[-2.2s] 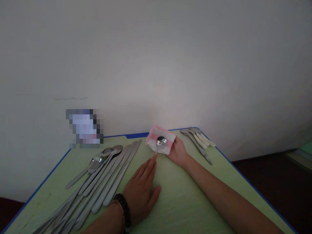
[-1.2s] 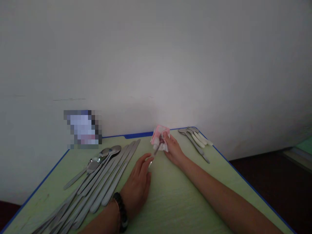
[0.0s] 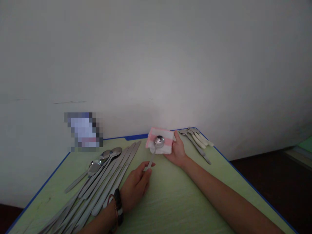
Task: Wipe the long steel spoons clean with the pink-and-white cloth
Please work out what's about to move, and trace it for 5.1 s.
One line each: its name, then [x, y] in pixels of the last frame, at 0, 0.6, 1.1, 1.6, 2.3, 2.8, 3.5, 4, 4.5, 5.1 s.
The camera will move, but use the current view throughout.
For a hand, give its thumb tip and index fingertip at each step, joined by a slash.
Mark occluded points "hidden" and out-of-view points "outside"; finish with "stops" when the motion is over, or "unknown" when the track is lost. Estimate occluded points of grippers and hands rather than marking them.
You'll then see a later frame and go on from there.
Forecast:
long steel spoon: [153, 156] [154, 160] [156, 157] [152, 156] [152, 153] [151, 159] [154, 158] [152, 157] [149, 153] [146, 151]
pink-and-white cloth: [160, 141] [157, 145] [160, 140] [154, 145] [160, 141] [160, 143] [160, 141] hidden hidden [155, 142]
left hand: [152, 166]/[154, 163] [152, 173]/[156, 169] [154, 170]/[156, 179] [152, 170]/[155, 176] [148, 163]/[149, 154] [147, 166]/[149, 158] [152, 166]/[155, 163] [151, 163]/[154, 161] [149, 161]/[151, 159] [147, 160]/[149, 155]
right hand: [172, 129]/[158, 134] [156, 142]/[155, 143] [164, 133]/[160, 138] [158, 138]/[154, 145] [162, 137]/[161, 137] [159, 146]/[158, 139] [164, 134]/[162, 142] unknown

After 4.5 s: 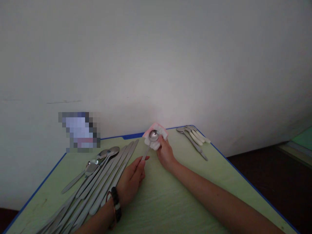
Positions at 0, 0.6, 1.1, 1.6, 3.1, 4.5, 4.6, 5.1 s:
long steel spoon: [147, 151] [144, 149] [149, 156] stops
pink-and-white cloth: hidden [152, 140] [152, 142] [155, 144] [158, 140] [157, 144] stops
left hand: [147, 159]/[149, 157] [144, 158]/[147, 153] [148, 165]/[151, 159] [147, 165]/[150, 158] [150, 162]/[153, 159] [152, 162]/[155, 158] [151, 162]/[155, 159] [150, 163]/[152, 159]

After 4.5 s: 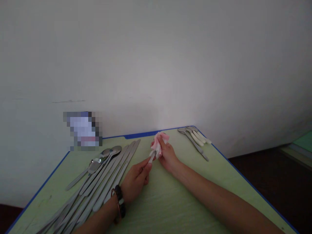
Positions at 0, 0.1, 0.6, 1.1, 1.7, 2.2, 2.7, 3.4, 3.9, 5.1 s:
pink-and-white cloth: [159, 144] [158, 144] [158, 143] [161, 141] [161, 140] [161, 141] [159, 143] [156, 146] [156, 147] [152, 146]
left hand: [154, 162]/[157, 158] [153, 162]/[157, 158] [152, 162]/[154, 158] [156, 168]/[160, 164] [156, 168]/[159, 163] [158, 173]/[161, 169] [154, 166]/[154, 176] [155, 166]/[153, 177] [155, 165]/[154, 174] [153, 164]/[152, 175]
right hand: [159, 134]/[153, 143] [157, 134]/[153, 143] [156, 137]/[153, 140] [160, 132]/[158, 136] [160, 132]/[158, 136] [160, 132]/[158, 136] [158, 135]/[154, 141] [155, 141]/[151, 146] [155, 139]/[155, 148] [155, 144]/[153, 148]

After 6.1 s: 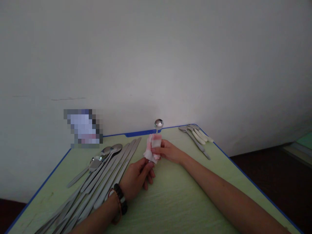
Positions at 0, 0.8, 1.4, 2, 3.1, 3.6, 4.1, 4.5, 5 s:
long steel spoon: [153, 150] [152, 147] [152, 147] [153, 147] [152, 147] [151, 147] [151, 147] [152, 151] [155, 157]
pink-and-white cloth: [153, 148] [151, 145] [151, 146] [152, 145] [151, 146] [151, 145] [151, 146] [154, 143] [160, 137]
left hand: [153, 161]/[153, 172] [151, 157]/[150, 164] [150, 157]/[150, 163] [150, 157]/[149, 170] [152, 161]/[152, 172] [151, 160]/[152, 170] [153, 161]/[153, 171] [154, 164]/[154, 173] [155, 169]/[150, 179]
right hand: [152, 151]/[151, 150] [146, 147]/[147, 146] [146, 148]/[148, 145] [148, 145]/[148, 146] [148, 144]/[148, 148] [149, 144]/[148, 148] [149, 143]/[149, 149] [152, 140]/[151, 147] [160, 132]/[159, 139]

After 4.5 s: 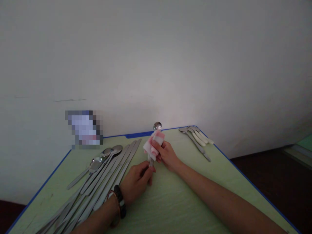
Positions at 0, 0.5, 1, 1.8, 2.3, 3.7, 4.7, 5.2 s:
long steel spoon: [153, 152] [155, 158] [151, 157] [150, 158] [152, 156] [150, 156] [150, 155] [150, 154]
pink-and-white cloth: [154, 144] [160, 138] [158, 140] [156, 144] [160, 140] [156, 140] stops
left hand: [154, 165]/[154, 175] [155, 170]/[150, 181] [152, 163]/[156, 166] [153, 161]/[152, 173] [153, 162]/[154, 172] [151, 161]/[152, 159] [149, 159]/[153, 159] [151, 162]/[153, 160]
right hand: [152, 141]/[152, 148] [160, 133]/[159, 140] [155, 142]/[155, 140] [154, 139]/[152, 144] [159, 136]/[157, 143] [156, 136]/[154, 139] [161, 139]/[161, 141] [166, 129]/[156, 134]

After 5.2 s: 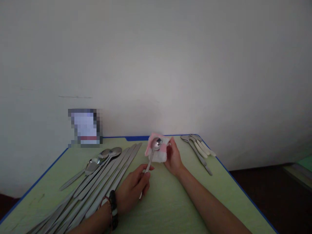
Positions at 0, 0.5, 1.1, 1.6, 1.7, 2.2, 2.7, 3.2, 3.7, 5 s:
long steel spoon: [150, 161] [151, 162] [151, 161] [151, 161] [150, 162] [151, 166] [151, 168] stops
right hand: [169, 137]/[158, 141] [164, 144]/[159, 144] [164, 140]/[160, 142] [165, 138]/[158, 139] [165, 138]/[158, 139] [160, 142]/[157, 141] [158, 149]/[157, 148] stops

